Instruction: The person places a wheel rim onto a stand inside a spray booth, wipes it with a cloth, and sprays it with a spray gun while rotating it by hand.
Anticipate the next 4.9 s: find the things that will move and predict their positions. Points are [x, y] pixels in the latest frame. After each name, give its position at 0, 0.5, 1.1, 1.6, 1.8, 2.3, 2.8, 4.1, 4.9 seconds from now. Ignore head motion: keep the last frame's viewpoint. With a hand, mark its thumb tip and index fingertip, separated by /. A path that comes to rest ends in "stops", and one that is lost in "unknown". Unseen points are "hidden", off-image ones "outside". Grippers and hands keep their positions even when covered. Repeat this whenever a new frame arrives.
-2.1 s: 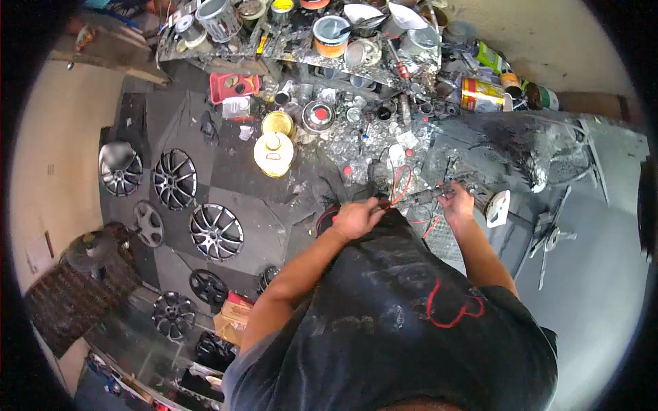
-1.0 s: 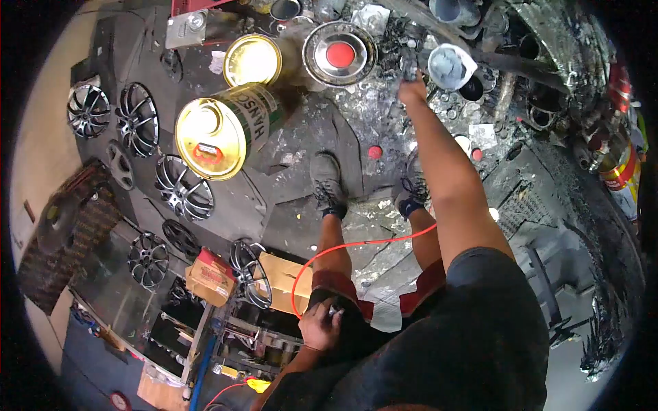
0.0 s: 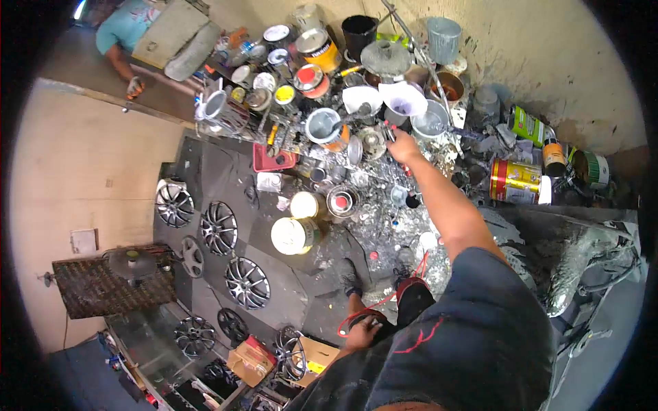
spray gun with red knobs and white paper strainer: [392, 127] [408, 147] [533, 222] outside outside outside outside outside outside
red air hose: [378, 303] [390, 319] [368, 376] outside outside outside outside outside outside
left hand: [381, 326]/[377, 316] [364, 328]/[358, 316] [398, 354]/[401, 341] outside outside outside outside [334, 383]/[334, 373] [338, 351]/[338, 346]
right hand: [386, 143]/[392, 135] [400, 171]/[403, 157] [488, 253]/[493, 230] outside outside outside outside outside outside

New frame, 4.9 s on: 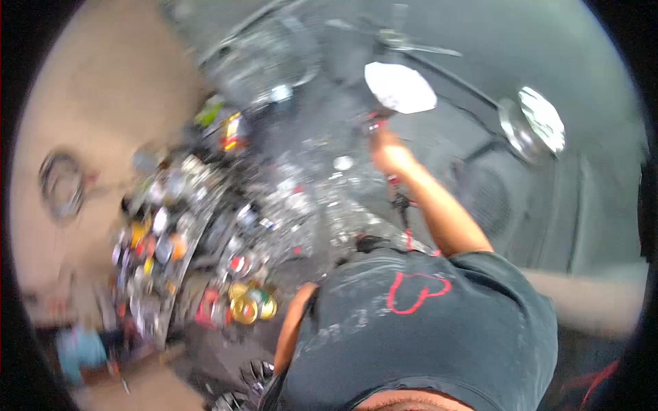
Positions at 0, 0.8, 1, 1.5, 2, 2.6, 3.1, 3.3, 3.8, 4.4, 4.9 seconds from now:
spray gun with red knobs and white paper strainer: [380, 117] [573, 162] [563, 159] [548, 127] [581, 121] [563, 128] [572, 152] [572, 153] [570, 151] [570, 164] [561, 157]
red air hose: [409, 238] [515, 189] [528, 178] [535, 113] [561, 118] [573, 152] [560, 196] [557, 213] [554, 195] [559, 140] [553, 134]
silver eight-spoke wheel rim: [534, 124] [534, 124] [534, 124] [534, 124] [534, 124] [539, 121] [555, 123] [569, 126] [574, 124] [578, 112] [572, 116]
left hand: [323, 290]/[323, 291] [393, 201]/[389, 198] [454, 153]/[450, 152] [521, 117]/[515, 114] [515, 87]/[512, 87] [528, 109]/[526, 115] [513, 111]/[511, 118] [484, 150]/[479, 149] [490, 133]/[488, 134] [520, 139]/[519, 144] [511, 128]/[506, 130]
right hand: [374, 146]/[376, 139] [565, 165]/[565, 166] [555, 164]/[553, 163] [546, 132]/[542, 128] [574, 121]/[574, 120] [556, 120]/[554, 123] [563, 149]/[565, 152] [562, 150]/[564, 154] [560, 147]/[567, 154] [563, 156]/[563, 154] [557, 151]/[556, 152]

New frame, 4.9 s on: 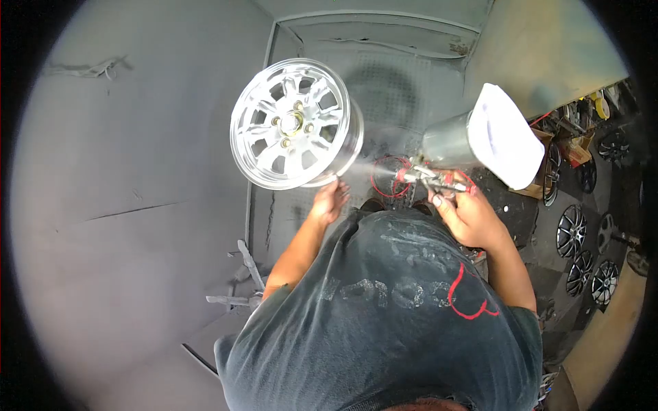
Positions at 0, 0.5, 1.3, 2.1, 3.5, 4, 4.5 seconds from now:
spray gun with red knobs and white paper strainer: [437, 169] [462, 130] [454, 113] [371, 102] [352, 75] [349, 85] [356, 76]
red air hose: [391, 195] [412, 176] [396, 183] [336, 193] [355, 172] [334, 155] [356, 174]
silver eight-spoke wheel rim: [294, 124] [297, 122] [275, 140] [231, 155] [242, 136] [248, 138] [243, 140]
left hand: [335, 177]/[340, 181] [273, 181]/[283, 178] [291, 192]/[302, 192] [291, 189]/[305, 187] [314, 185]/[330, 184] [283, 177]/[292, 174] [309, 187]/[323, 186]
right hand: [439, 198]/[430, 187] [461, 159]/[459, 156] [448, 145]/[445, 142] [381, 150]/[376, 142] [362, 117]/[369, 105] [363, 122]/[366, 106] [366, 115]/[373, 105]

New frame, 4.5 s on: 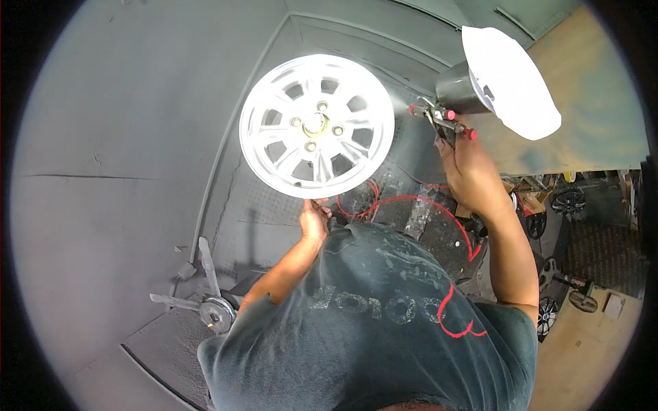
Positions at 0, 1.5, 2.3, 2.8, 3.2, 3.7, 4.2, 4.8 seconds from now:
spray gun with red knobs and white paper strainer: [444, 110] [422, 146] [398, 162] [418, 147] [411, 176] [428, 151] [419, 163] [399, 188]
red air hose: [413, 197] [383, 197] [365, 197] [380, 208] [357, 205] [385, 208] [377, 197] [348, 213]
left hand: [305, 194]/[319, 197] [257, 179]/[267, 168] [283, 183]/[289, 184] [320, 203]/[322, 200] [290, 189]/[293, 184] [302, 199]/[304, 194] [320, 197]/[324, 194] [306, 200]/[307, 198]
right hand: [443, 148]/[447, 140] [424, 186]/[430, 182] [407, 198]/[416, 197] [420, 185]/[423, 173] [416, 215]/[428, 223] [430, 186]/[432, 172] [423, 203]/[430, 200] [402, 224]/[408, 228]

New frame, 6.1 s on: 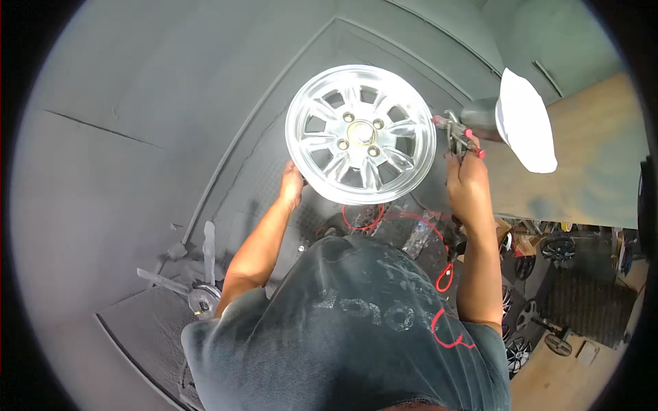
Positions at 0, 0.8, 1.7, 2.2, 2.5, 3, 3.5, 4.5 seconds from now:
spray gun with red knobs and white paper strainer: [463, 128] [409, 117] [387, 124] [396, 112] [401, 116] [480, 171] [484, 157] [491, 204]
red air hose: [411, 217] [380, 223] [371, 224] [372, 224] [368, 222] [423, 221] [430, 208] [434, 233]
silver eight-spoke wheel rim: [361, 134] [349, 138] [349, 138] [350, 136] [343, 136] [349, 137] [347, 140] [333, 134]
left hand: [299, 158]/[308, 156] [336, 210]/[341, 212] [313, 197]/[319, 193] [343, 220]/[345, 218] [340, 212]/[344, 211] [324, 206]/[328, 206] [278, 130]/[286, 130] [304, 196]/[314, 199]
right hand: [453, 157]/[455, 160] [403, 152]/[409, 157] [382, 156]/[389, 165] [389, 142]/[396, 150] [397, 146]/[403, 129] [469, 197]/[478, 179] [474, 184]/[483, 165] [476, 222]/[476, 217]

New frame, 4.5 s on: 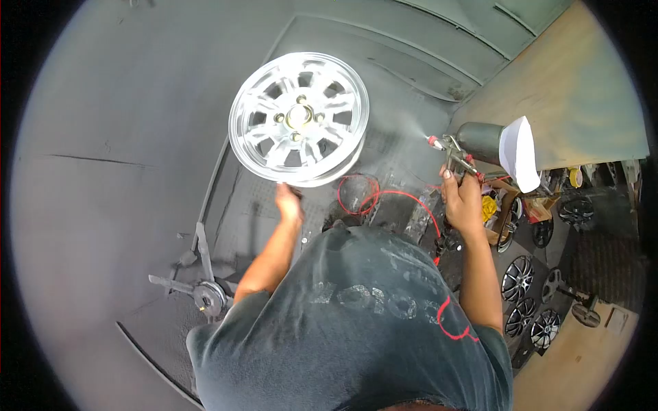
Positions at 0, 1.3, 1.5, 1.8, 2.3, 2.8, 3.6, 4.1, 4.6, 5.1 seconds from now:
spray gun with red knobs and white paper strainer: [461, 151] [454, 158] [464, 144] [487, 53] [461, 70] [480, 64] [477, 87] [503, 111] [516, 112] [483, 125]
red air hose: [401, 193] [436, 185] [457, 189] [485, 154] [443, 136] [452, 145] [452, 144] [462, 155] [461, 155] [446, 149]
silver eight-spoke wheel rim: [299, 118] [354, 100] [378, 100] [400, 89] [370, 98] stops
left hand: [281, 181]/[292, 183] [381, 183]/[381, 182] [386, 180]/[387, 176] [400, 173]/[403, 167] [302, 133]/[310, 134] [315, 138]/[317, 135] [305, 146]/[312, 145] [383, 179]/[389, 186] [374, 169]/[375, 170] [375, 173]/[375, 174]
right hand: [446, 173]/[448, 169] [464, 181]/[458, 175] [475, 178]/[468, 174] [494, 84]/[495, 92] [467, 100]/[463, 99] [483, 95]/[482, 75] [485, 127]/[484, 111] [505, 141]/[503, 132] [512, 148]/[511, 146] [488, 161]/[488, 158]

